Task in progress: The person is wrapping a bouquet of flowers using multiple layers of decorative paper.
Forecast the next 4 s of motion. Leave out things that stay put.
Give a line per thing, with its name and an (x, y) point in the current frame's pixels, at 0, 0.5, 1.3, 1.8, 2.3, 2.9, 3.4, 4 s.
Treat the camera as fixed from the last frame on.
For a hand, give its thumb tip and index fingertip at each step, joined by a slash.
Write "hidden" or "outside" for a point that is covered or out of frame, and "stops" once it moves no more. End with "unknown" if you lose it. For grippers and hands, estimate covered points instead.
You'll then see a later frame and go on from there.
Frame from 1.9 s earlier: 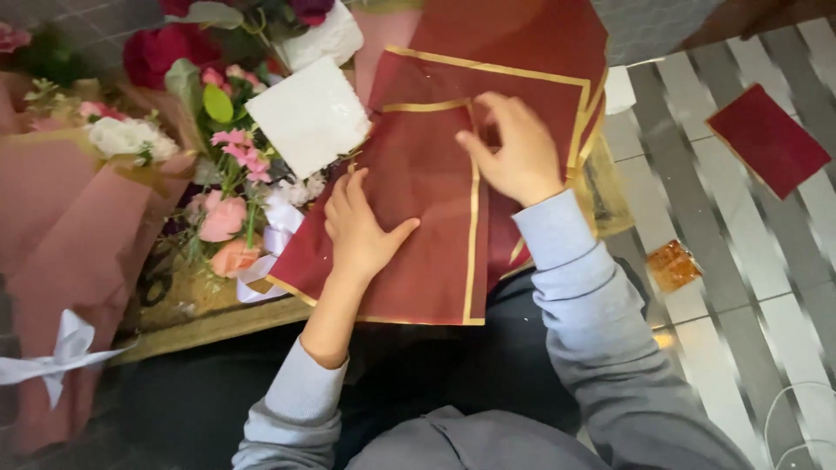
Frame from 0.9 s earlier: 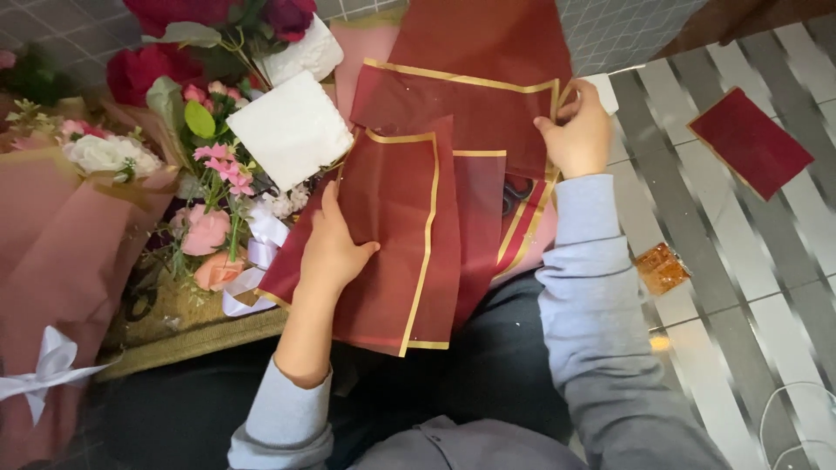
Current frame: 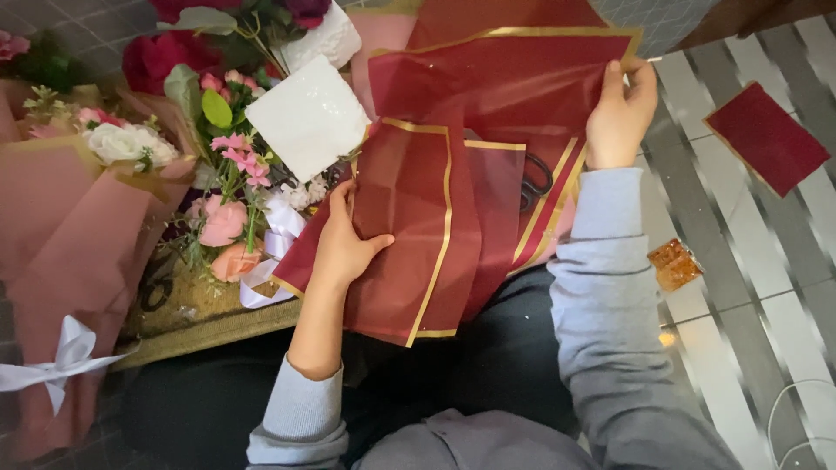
red gold-edged wrapping sheet: (503, 81) (706, 68) (670, 65) (448, 53) (326, 3) outside outside outside
red gold-edged wrapping sheet: (398, 228) (394, 230) (434, 156) (438, 196) (433, 161) stops
red gold-edged wrapping sheet: (496, 222) (496, 222) (536, 196) (367, 28) stops
red gold-edged wrapping sheet: (464, 235) (458, 240) (506, 170) (479, 198) stops
left hand: (387, 245)/(351, 183) (383, 248)/(348, 185) (418, 178)/(377, 112) (416, 171)/(385, 117) (318, 118)/(321, 110) (348, 120)/(347, 116) (366, 136)/(367, 126) (381, 148)/(377, 137)
right hand: (616, 70)/(612, 67) (763, 85)/(753, 77) (716, 94)/(709, 81) (616, 64)/(611, 48) (596, 54)/(608, 32) (362, 196)/(346, 163) (411, 123)/(409, 87) (382, 147)/(373, 132)

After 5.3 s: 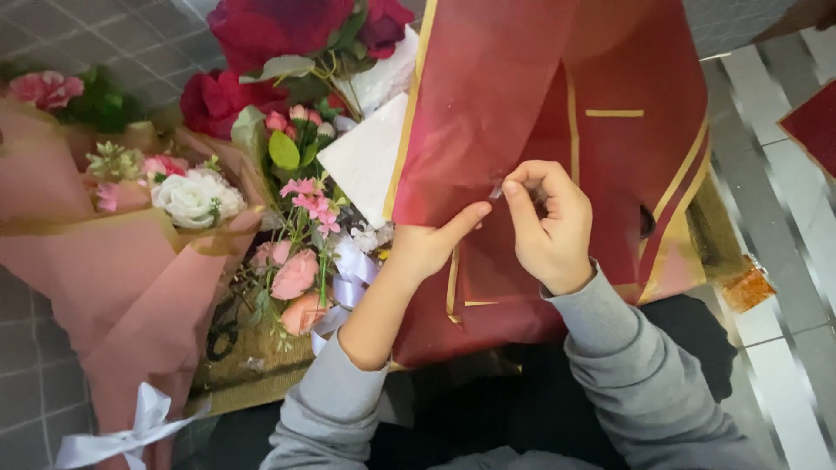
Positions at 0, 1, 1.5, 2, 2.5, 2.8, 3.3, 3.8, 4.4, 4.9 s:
red gold-edged wrapping sheet: (477, 91) (484, 81) (473, 106) (498, 99) (481, 90) (484, 74) (582, 91) (599, 125) (572, 113) (569, 132)
piece of clear tape: (498, 189) (578, 164) (622, 149) (551, 152) (753, 103) (728, 113) (727, 121) (708, 115) (724, 160) (700, 201)
left hand: (490, 204)/(482, 198) (471, 203)/(461, 180) (465, 205)/(465, 185) (477, 202)/(473, 204) (479, 205)/(471, 200) (496, 217)/(484, 206) (517, 219)/(501, 230) (521, 222)/(505, 226) (509, 219)/(492, 223) (502, 224)/(485, 223)
right hand: (514, 180)/(507, 182) outside (636, 156)/(655, 123) (563, 148)/(559, 139) (761, 113)/(785, 96) (738, 117)/(763, 103) (739, 125)/(738, 117) (733, 134)/(722, 109) (732, 154)/(730, 156) (704, 211)/(713, 197)

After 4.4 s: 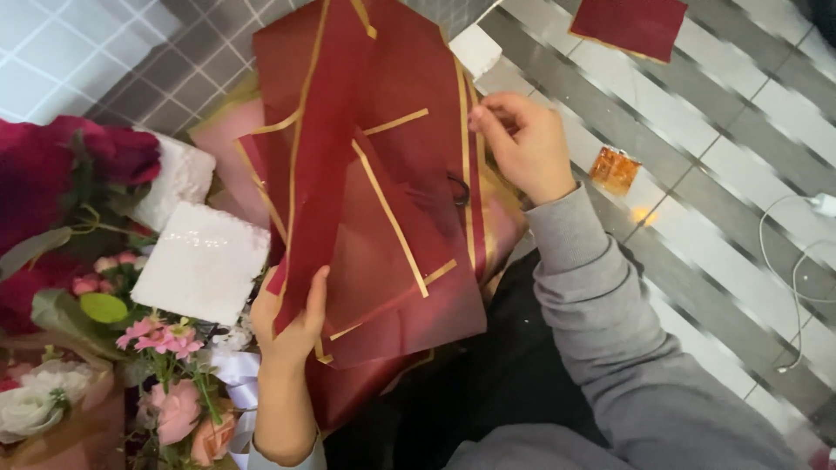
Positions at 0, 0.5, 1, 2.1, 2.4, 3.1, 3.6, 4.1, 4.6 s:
red gold-edged wrapping sheet: (324, 150) (342, 161) (329, 149) (330, 156) (327, 157) (351, 147) (351, 162) (255, 202) (188, 232)
piece of clear tape: (474, 117) (495, 151) (493, 144) (499, 138) (521, 139) hidden hidden hidden hidden
piece of clear tape: hidden hidden hidden hidden hidden (329, 221) (325, 221) (300, 271) (279, 270)
left hand: (329, 267)/(315, 278) (332, 271)/(316, 279) (328, 270)/(314, 278) (319, 275)/(306, 261) (319, 274)/(306, 262) (324, 289)/(321, 275) (344, 375)/(277, 272) (291, 287)/(225, 255) (285, 276)/(233, 255)
right hand: (475, 111)/(477, 112) (502, 158)/(503, 142) (502, 151)/(500, 145) (504, 140)/(502, 137) (527, 143)/(523, 137) (370, 223)/(369, 209) (365, 223)/(351, 210) (314, 261)/(283, 201) (293, 251)/(274, 249)

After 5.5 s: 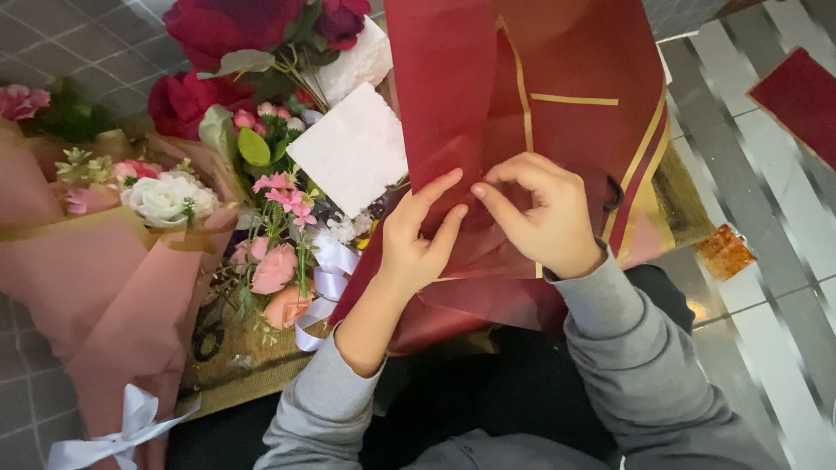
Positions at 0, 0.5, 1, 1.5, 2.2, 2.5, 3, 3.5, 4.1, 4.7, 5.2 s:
red gold-edged wrapping sheet: (444, 104) (451, 104) (458, 102) (446, 99) (374, 97) (324, 99) (411, 115) (419, 118) (415, 126) (419, 124) (438, 129)
piece of clear tape: (477, 196) (482, 197) (489, 199) (491, 186) (489, 167) (626, 102) (503, 173) hidden hidden hidden hidden
piece of clear tape: hidden hidden hidden hidden hidden hidden (447, 165) (454, 167) (462, 181) hidden hidden
left hand: (461, 210)/(458, 177) (471, 211)/(464, 171) (470, 215)/(459, 171) (437, 205)/(431, 168) (388, 186)/(362, 152) (336, 177)/(303, 146) (429, 191)/(391, 149) (434, 192)/(405, 151) (437, 197)/(412, 158) (454, 210)/(420, 163) (463, 216)/(439, 172)
right hand: (481, 185)/(484, 187) (482, 182)/(503, 169) (494, 178)/(497, 181) (495, 168)/(495, 173) (522, 154)/(518, 159) (668, 92)/(672, 92) (522, 159)/(522, 157) (561, 171)/(531, 186) (478, 187)/(468, 180) (484, 183)/(475, 178) (485, 184)/(479, 168)

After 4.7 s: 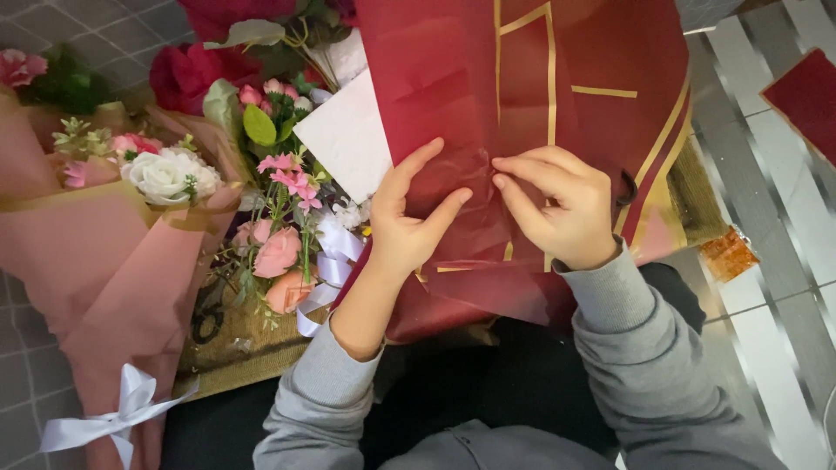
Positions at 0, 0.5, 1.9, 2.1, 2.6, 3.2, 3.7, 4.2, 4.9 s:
red gold-edged wrapping sheet: (438, 104) (458, 110) (449, 139) (466, 133) (451, 140) (435, 114) (439, 128) (439, 145) (443, 131)
left hand: (467, 195)/(437, 145) (476, 202)/(455, 155) (452, 175)/(468, 155) (435, 168)/(455, 160) (391, 145)/(413, 142) (342, 145)/(352, 157) (341, 141)/(341, 136) (336, 131)/(285, 118) (509, 224)/(535, 201)
right hand: (502, 169)/(493, 163) (503, 169)/(499, 153) (470, 212)/(475, 222) (465, 215)/(472, 223) (514, 186)/(509, 180) (576, 169)/(560, 154) (567, 201)/(552, 171) (549, 178)/(534, 173) (542, 191)/(536, 185)

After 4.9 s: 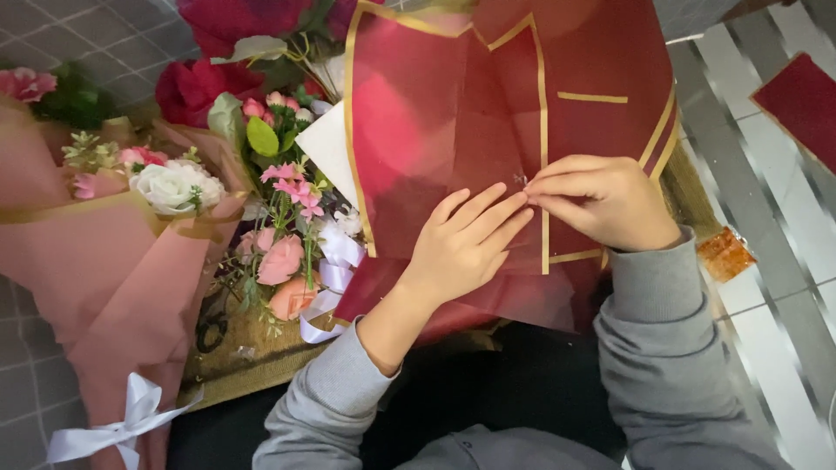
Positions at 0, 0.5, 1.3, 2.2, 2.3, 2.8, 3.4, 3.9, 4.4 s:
red gold-edged wrapping sheet: (444, 141) (451, 145) (464, 146) (475, 149) stops
piece of clear tape: (521, 180) (533, 174) (639, 95) (540, 142) (524, 160) (515, 183) (513, 182) (514, 176) (508, 170)
left hand: (511, 230)/(535, 207) (509, 229)/(533, 204) (502, 230)/(522, 211) (516, 235)/(529, 205) (515, 233)/(525, 198) (513, 230)/(519, 191) (512, 227)/(516, 189) (511, 227)/(520, 188) (508, 222)/(512, 182)
right hand: (542, 197)/(536, 192) (545, 169)/(546, 166) (652, 107)/(670, 70) (553, 144)/(563, 120) (543, 155)/(550, 139) (528, 185)/(533, 165) (523, 184)/(531, 157) (518, 184)/(521, 173) (514, 216)/(512, 191)

